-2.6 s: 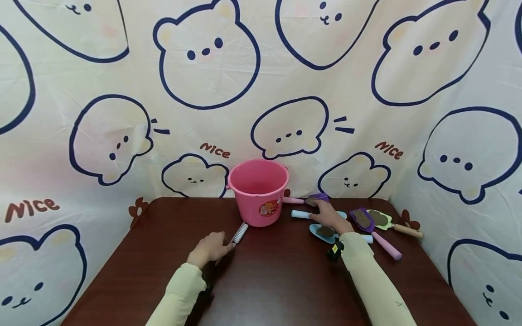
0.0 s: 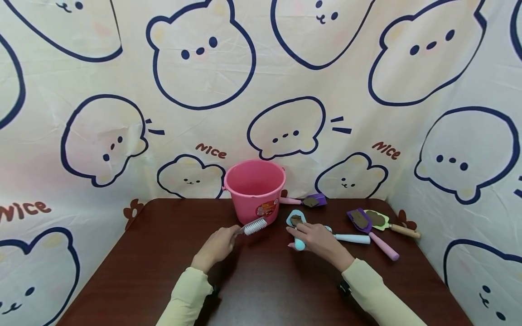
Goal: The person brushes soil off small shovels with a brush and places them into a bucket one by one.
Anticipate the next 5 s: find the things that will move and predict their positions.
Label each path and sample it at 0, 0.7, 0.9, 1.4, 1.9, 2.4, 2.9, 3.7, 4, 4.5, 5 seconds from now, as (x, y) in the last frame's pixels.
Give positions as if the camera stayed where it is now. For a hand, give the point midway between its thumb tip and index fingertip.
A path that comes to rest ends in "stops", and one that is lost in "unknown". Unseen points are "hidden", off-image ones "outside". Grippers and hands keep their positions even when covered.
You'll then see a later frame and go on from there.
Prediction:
pink scrub brush: (246, 229) (247, 229) (248, 228) (251, 226) (257, 224) (268, 223) (275, 226) (276, 227) (273, 226) (266, 225) (257, 221)
light blue shovel: (298, 227) (305, 225) (304, 225) (307, 230) (300, 238) (296, 234) (292, 231) (294, 229) stops
brown soil clump: (296, 219) (298, 217) (297, 217) (296, 225) (288, 235) (284, 231) (281, 231) hidden hidden hidden hidden
left hand: (236, 236) (237, 235) (237, 234) (238, 232) (244, 231) (256, 229) (265, 230) (267, 233) (263, 233) (257, 231) (249, 226)
right hand: (282, 238) (298, 232) (302, 232) (310, 232) (305, 238) (300, 233) (295, 229) (297, 226) stops

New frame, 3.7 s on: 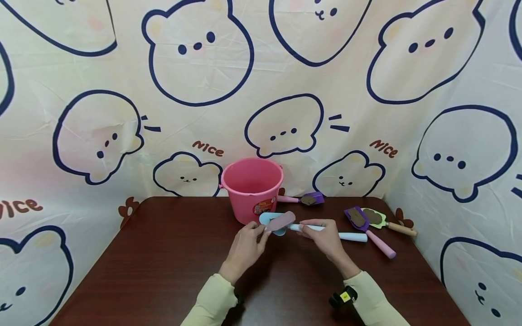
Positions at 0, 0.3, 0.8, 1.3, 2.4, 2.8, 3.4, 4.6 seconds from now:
pink scrub brush: (274, 225) (271, 225) (264, 224) (254, 220) (272, 227) (261, 223) (254, 220) (261, 224)
left hand: (264, 231) (261, 231) (254, 229) (246, 225) (263, 233) (252, 230) (247, 227) (254, 231)

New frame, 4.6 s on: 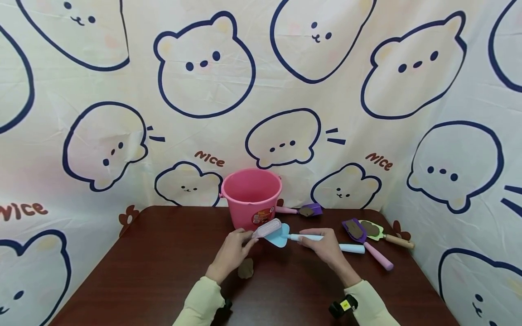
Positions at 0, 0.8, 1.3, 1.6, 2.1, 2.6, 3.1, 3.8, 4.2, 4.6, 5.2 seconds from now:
left hand: (253, 239) (250, 234) (247, 232) (247, 231) (246, 231) (246, 231) (250, 233) (261, 239) (262, 239) (257, 237) (248, 234)

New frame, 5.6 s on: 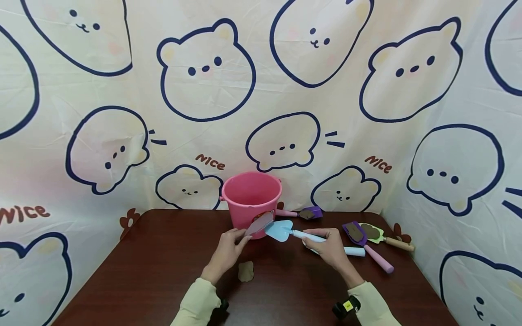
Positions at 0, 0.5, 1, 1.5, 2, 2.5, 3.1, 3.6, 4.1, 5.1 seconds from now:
pink scrub brush: (254, 228) (266, 231) (272, 235) (268, 235) (262, 234) (260, 234) (269, 237) (271, 238) (267, 236) (254, 234)
left hand: (247, 235) (258, 239) (264, 244) (261, 244) (255, 244) (253, 243) (262, 245) (263, 247) (260, 246) (247, 242)

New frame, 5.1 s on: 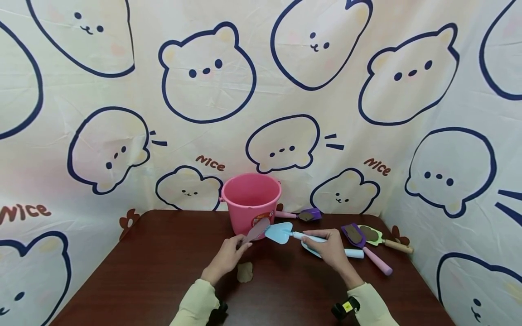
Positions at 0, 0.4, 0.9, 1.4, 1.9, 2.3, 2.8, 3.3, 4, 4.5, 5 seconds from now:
light blue shovel: (295, 235) (297, 232) (300, 223) (293, 201) (278, 188) (268, 190) (262, 195) (263, 195) (260, 194) (253, 199) (245, 204)
left hand: (246, 243) (243, 243) (242, 246) (242, 248) (244, 247) (245, 250) stops
right hand: (297, 235) (300, 233) (305, 225) (296, 204) (278, 188) (264, 189) (258, 193) (256, 193) (251, 197) (244, 204) (244, 205)

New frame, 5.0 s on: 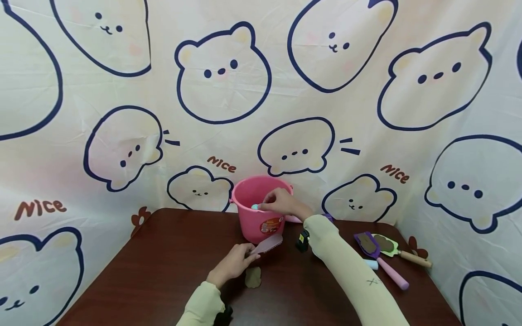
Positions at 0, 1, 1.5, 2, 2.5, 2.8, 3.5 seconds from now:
purple shovel with pink handle: (299, 220) (299, 220) (299, 220) (312, 219) (313, 218) (315, 219) (317, 222)
right hand: (255, 208) (270, 189) (292, 189) (289, 211) (281, 220) (285, 224) (290, 235)

